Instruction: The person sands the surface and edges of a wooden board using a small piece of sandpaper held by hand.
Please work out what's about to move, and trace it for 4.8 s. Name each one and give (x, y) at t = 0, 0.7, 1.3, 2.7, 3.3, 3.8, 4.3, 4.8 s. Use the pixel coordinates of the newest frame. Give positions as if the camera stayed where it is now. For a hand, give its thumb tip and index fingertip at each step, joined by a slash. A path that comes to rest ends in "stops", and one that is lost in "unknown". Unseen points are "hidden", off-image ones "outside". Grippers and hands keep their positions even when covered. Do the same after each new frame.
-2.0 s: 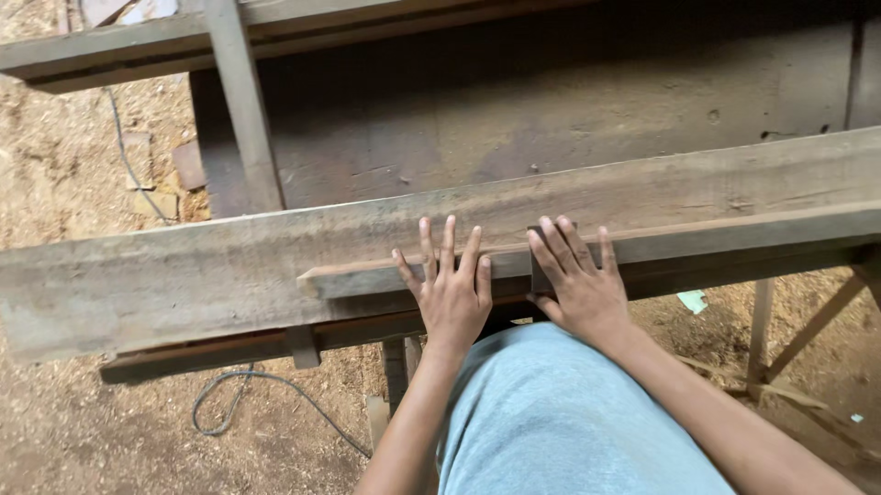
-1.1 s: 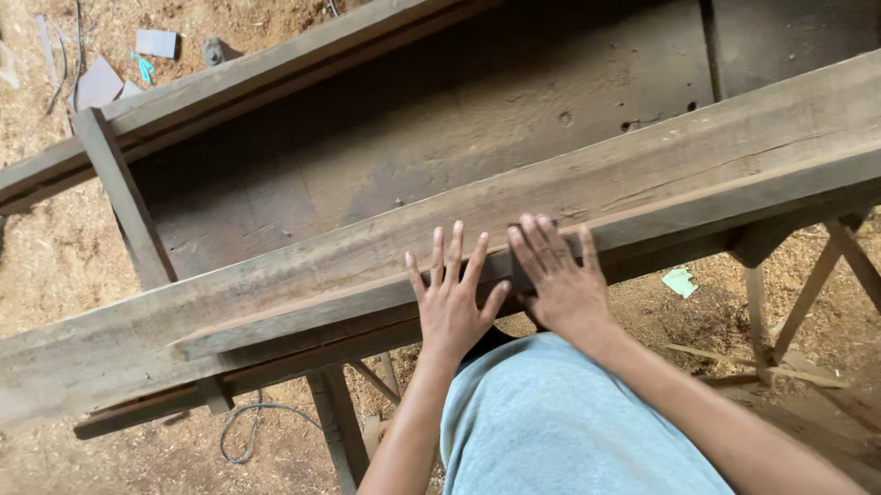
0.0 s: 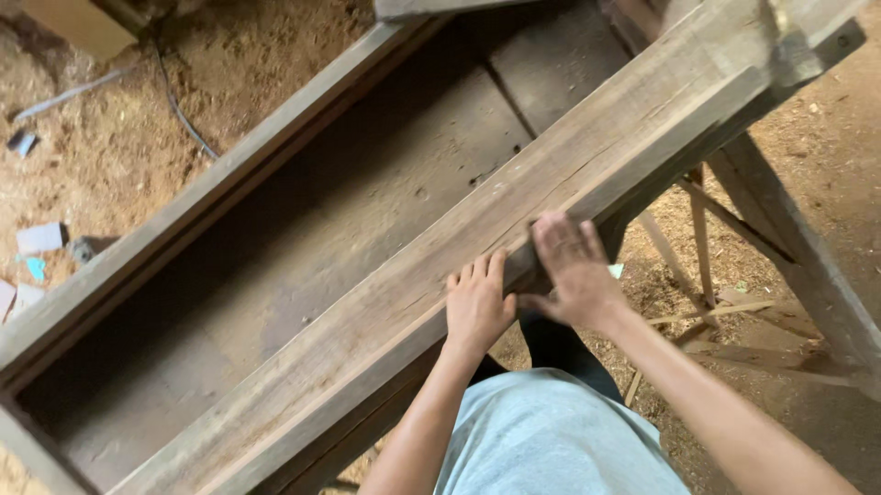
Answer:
long narrow wooden board with slotted ends: (420, 340) (440, 319) (429, 324) (446, 285) (465, 267) (460, 269) (458, 271) (454, 276)
small dark piece of sandpaper: (553, 247) (612, 192) (669, 136) (646, 100) (697, 62) (687, 66) (678, 73) (652, 97)
left hand: (514, 298)/(499, 252) (567, 240)/(541, 207) (620, 194)/(590, 165) (613, 178)/(579, 135) (651, 155)/(638, 83) (642, 160)/(631, 91) (636, 165)/(604, 104) (628, 175)/(616, 114)
right hand: (523, 299)/(543, 221) (603, 230)/(595, 173) (645, 187)/(649, 110) (647, 169)/(627, 92) (674, 126)/(676, 53) (665, 130)/(669, 63) (662, 132)/(656, 75) (643, 159)/(637, 100)

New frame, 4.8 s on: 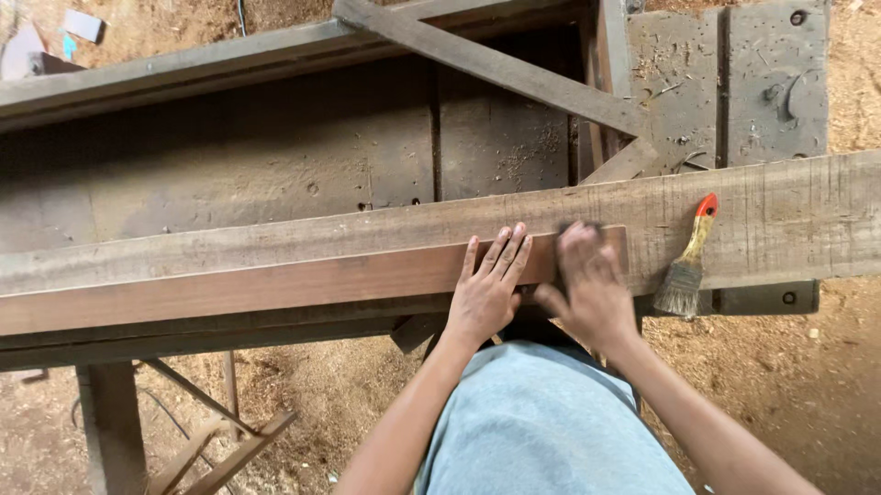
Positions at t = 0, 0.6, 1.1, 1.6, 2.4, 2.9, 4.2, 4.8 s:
long narrow wooden board with slotted ends: (282, 286) (274, 287) (277, 283) (282, 282) (277, 287) (303, 279) (287, 279) (278, 279)
small dark piece of sandpaper: (580, 245) (565, 242) (499, 247) (490, 244) (467, 262) (427, 257) (274, 268) (263, 273)
left hand: (516, 298)/(527, 239) (496, 292)/(493, 228) (471, 298)/(440, 234) (449, 306)/(409, 244) (391, 313)/(372, 243) (363, 309)/(314, 261) (268, 341)/(228, 262) (258, 339)/(202, 268)
right hand: (535, 293)/(568, 238) (518, 279)/(553, 223) (468, 276)/(478, 220) (446, 278)/(459, 214) (423, 264)/(461, 215) (388, 267)/(409, 219) (254, 313)/(258, 244) (247, 314)/(241, 249)

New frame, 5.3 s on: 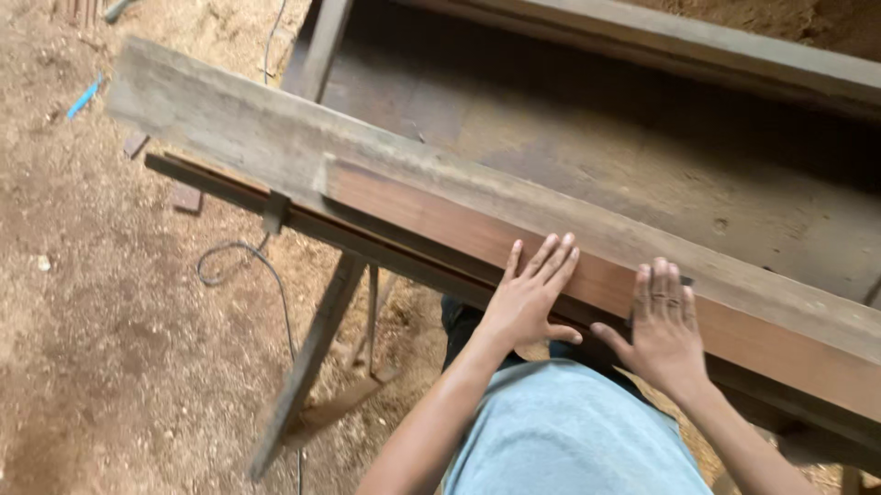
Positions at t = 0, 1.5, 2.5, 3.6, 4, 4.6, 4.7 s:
long narrow wooden board with slotted ends: (626, 292) (533, 251) (576, 270) (582, 232) (542, 261) (476, 236) (465, 229)
small dark piece of sandpaper: (661, 300) (366, 182) (470, 221) (483, 202) (445, 230) (353, 181) (344, 178)
left hand: (577, 343)/(572, 248) (334, 207)/(339, 182) (408, 253)/(405, 186) (438, 193)/(440, 178) (400, 224)/(407, 204) (293, 180)/(310, 152) (274, 181)/(303, 151)
right hand: (598, 331)/(646, 262) (358, 230)/(349, 169) (423, 256)/(464, 197) (465, 219)/(472, 178) (427, 241)/(436, 209) (336, 250)/(340, 186) (323, 247)/(322, 179)

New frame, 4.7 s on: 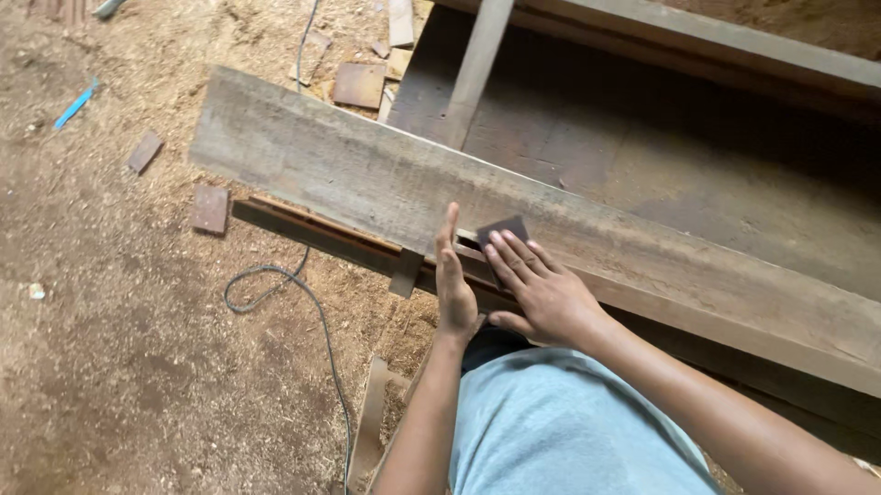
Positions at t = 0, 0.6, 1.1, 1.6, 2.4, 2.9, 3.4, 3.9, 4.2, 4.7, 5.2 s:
long narrow wooden board with slotted ends: (716, 326) (726, 333) (703, 340) (701, 338) (687, 321) (642, 290) (626, 291) (606, 296) (617, 299) (621, 305) (633, 309)
small dark piece of sandpaper: (504, 241) (503, 250) (497, 246) (482, 249) (485, 239) (508, 212) (523, 229) (500, 233) (504, 235) (513, 240) (538, 246)
left hand: (443, 254)/(453, 209) (423, 253)/(449, 207) (472, 252)/(459, 209) (502, 263)/(460, 222) (494, 250)/(454, 213) (467, 244)/(455, 213) (481, 237)/(486, 224) (518, 262)/(477, 207) (520, 261)/(478, 203) (524, 264)/(470, 203) (517, 278)/(479, 215)
right hand: (478, 320)/(478, 243) (496, 311)/(489, 254) (518, 250)/(509, 234) (494, 252)/(487, 241) (500, 244)/(487, 235) (528, 224)/(502, 227) (552, 257)/(513, 193) (508, 242)/(512, 229) (510, 244)/(517, 234) (518, 250)/(522, 241) (529, 251)/(545, 202)

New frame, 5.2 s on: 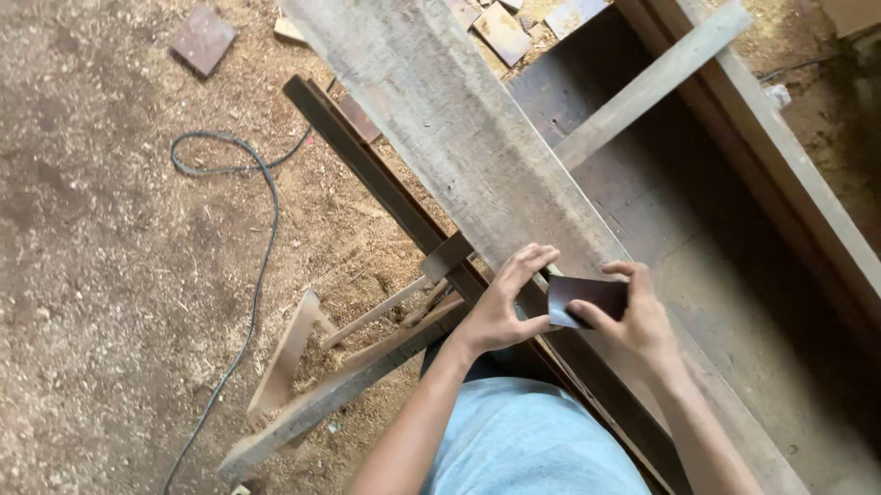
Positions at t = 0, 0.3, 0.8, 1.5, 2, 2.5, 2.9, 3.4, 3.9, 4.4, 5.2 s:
long narrow wooden board with slotted ends: (661, 412) (674, 431) (734, 479) outside outside outside outside outside outside outside outside
small dark piece of sandpaper: (586, 302) (554, 287) (579, 333) (607, 367) (642, 403) (674, 441) outside outside outside outside outside
left hand: (557, 323)/(557, 249) (543, 296)/(545, 241) (541, 288)/(550, 260) (608, 343)/(594, 325) (622, 368)/(609, 352) (671, 436)/(662, 417) (718, 485)/(706, 465) (742, 478)/(715, 458) outside outside outside
right hand: (578, 304)/(613, 268) (550, 294)/(567, 245) (538, 339)/(588, 286) (583, 387)/(631, 345) (606, 418)/(670, 384) (652, 448)/(699, 428) outside/(741, 494) outside outside outside outside

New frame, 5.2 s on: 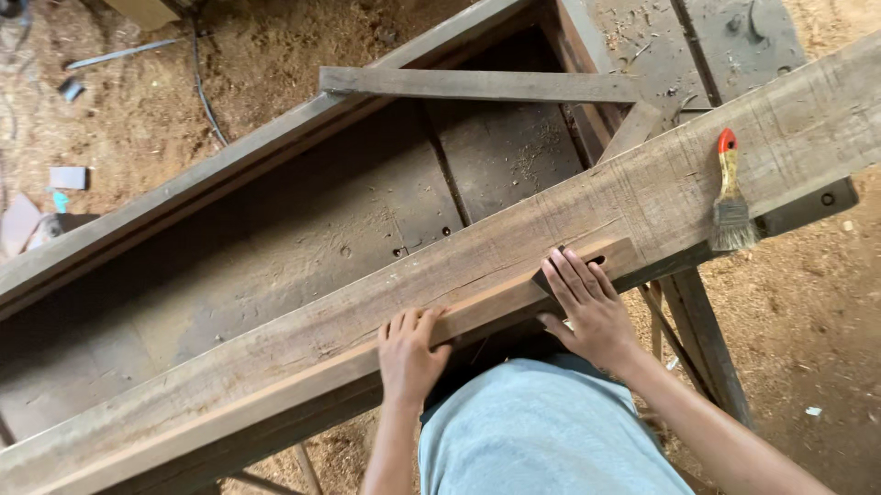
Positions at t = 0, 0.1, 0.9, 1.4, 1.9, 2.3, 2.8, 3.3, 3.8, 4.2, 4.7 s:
long narrow wooden board with slotted ends: (310, 385) (303, 384) (309, 381) (309, 379) (273, 363) (279, 367) (327, 365) (348, 356) (338, 361) (321, 371) (306, 382)
small dark piece of sandpaper: (556, 276) (553, 284) (586, 250) (553, 257) (533, 212) (534, 213) (593, 226) (571, 253) (583, 236) (558, 258) (523, 282)
left hand: (447, 345)/(437, 309) (479, 335)/(465, 299) (563, 311)/(564, 271) (527, 305)/(513, 264) (523, 245)/(490, 227) (536, 278)/(483, 231) (579, 286)/(529, 241) (570, 288)/(525, 244) (558, 290)/(523, 242) (545, 298)/(519, 247) (504, 314)/(503, 259)
right hand: (538, 322)/(548, 265) (542, 325)/(538, 274) (592, 278)/(580, 237) (556, 310)/(544, 250) (533, 259)/(516, 212) (541, 248)/(527, 217) (573, 276)/(568, 221) (565, 299)/(562, 240) (567, 298)/(565, 236) (552, 299)/(546, 245) (507, 314)/(522, 260)

